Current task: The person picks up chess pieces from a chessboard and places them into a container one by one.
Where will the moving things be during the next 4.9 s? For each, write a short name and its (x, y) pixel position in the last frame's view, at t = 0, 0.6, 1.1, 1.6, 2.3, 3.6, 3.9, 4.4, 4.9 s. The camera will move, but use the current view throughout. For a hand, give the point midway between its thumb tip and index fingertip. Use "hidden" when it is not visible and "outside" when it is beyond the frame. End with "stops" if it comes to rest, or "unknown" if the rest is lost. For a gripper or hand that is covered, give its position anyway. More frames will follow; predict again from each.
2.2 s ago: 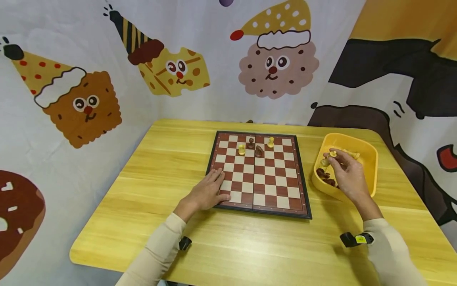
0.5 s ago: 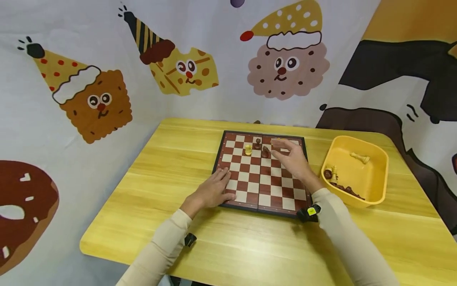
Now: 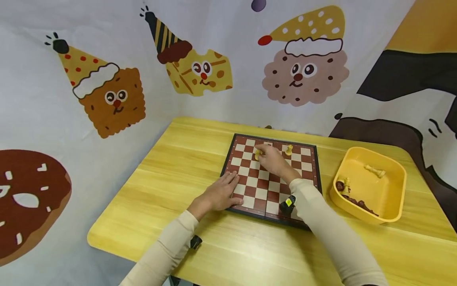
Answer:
cream chess piece with wide base: (258, 154) (256, 155) (257, 160) (262, 152) (309, 154) (355, 180) (352, 182) hidden hidden
right hand: (256, 150) (256, 152) (256, 157) (262, 149) (310, 152) (360, 174) (362, 175) (329, 164) (289, 150)

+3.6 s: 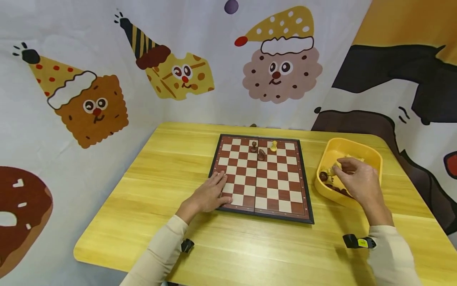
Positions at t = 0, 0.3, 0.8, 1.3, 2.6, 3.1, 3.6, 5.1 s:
dark brown chess knight: (262, 155) (262, 155) (262, 155) (262, 155) (261, 147) (264, 146) (270, 147) (334, 160)
right hand: (338, 164) (339, 164) (309, 156) (272, 146) (262, 144) (264, 144) (270, 144) (339, 156)

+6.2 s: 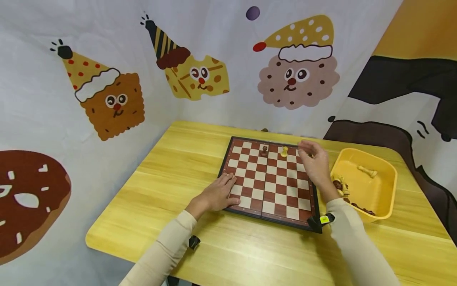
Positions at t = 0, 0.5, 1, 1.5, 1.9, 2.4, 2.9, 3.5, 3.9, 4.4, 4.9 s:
cream chess pawn: (284, 152) (284, 150) (284, 150) (284, 150) (284, 151) (283, 146) (283, 151) (293, 154) (299, 156) (325, 161) (350, 165)
right hand: (303, 145) (284, 148) (285, 149) (285, 150) (285, 150) (284, 146) (284, 150) (292, 153) (297, 155) (325, 160) (349, 163)

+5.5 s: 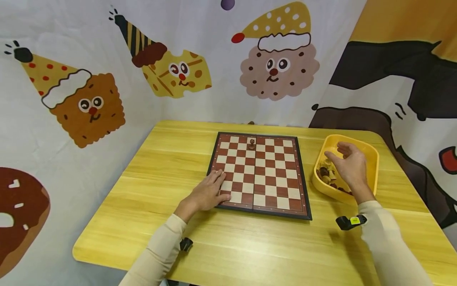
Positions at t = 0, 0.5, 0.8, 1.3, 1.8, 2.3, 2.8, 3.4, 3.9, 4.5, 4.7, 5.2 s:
dark brown chess pawn: (251, 145) (251, 145) (251, 145) (251, 145) (251, 145) (251, 145) (251, 144) (251, 144) (250, 143) (247, 144) (252, 146) (265, 148)
right hand: (336, 148) (339, 142) (326, 144) (303, 136) (280, 133) (259, 137) (251, 143) (250, 142) (250, 140) (247, 142) (250, 145) (263, 147)

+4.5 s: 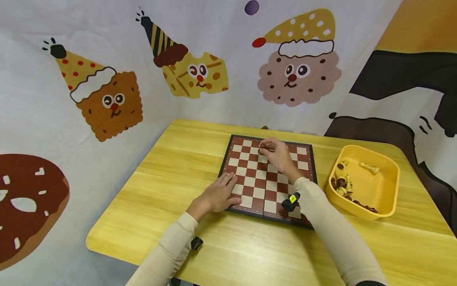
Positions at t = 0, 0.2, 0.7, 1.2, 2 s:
dark brown chess pawn: (261, 149) (267, 150) (280, 154) (292, 159) (333, 163)
right hand: (262, 146) (265, 149) (278, 153) (290, 158) (333, 162)

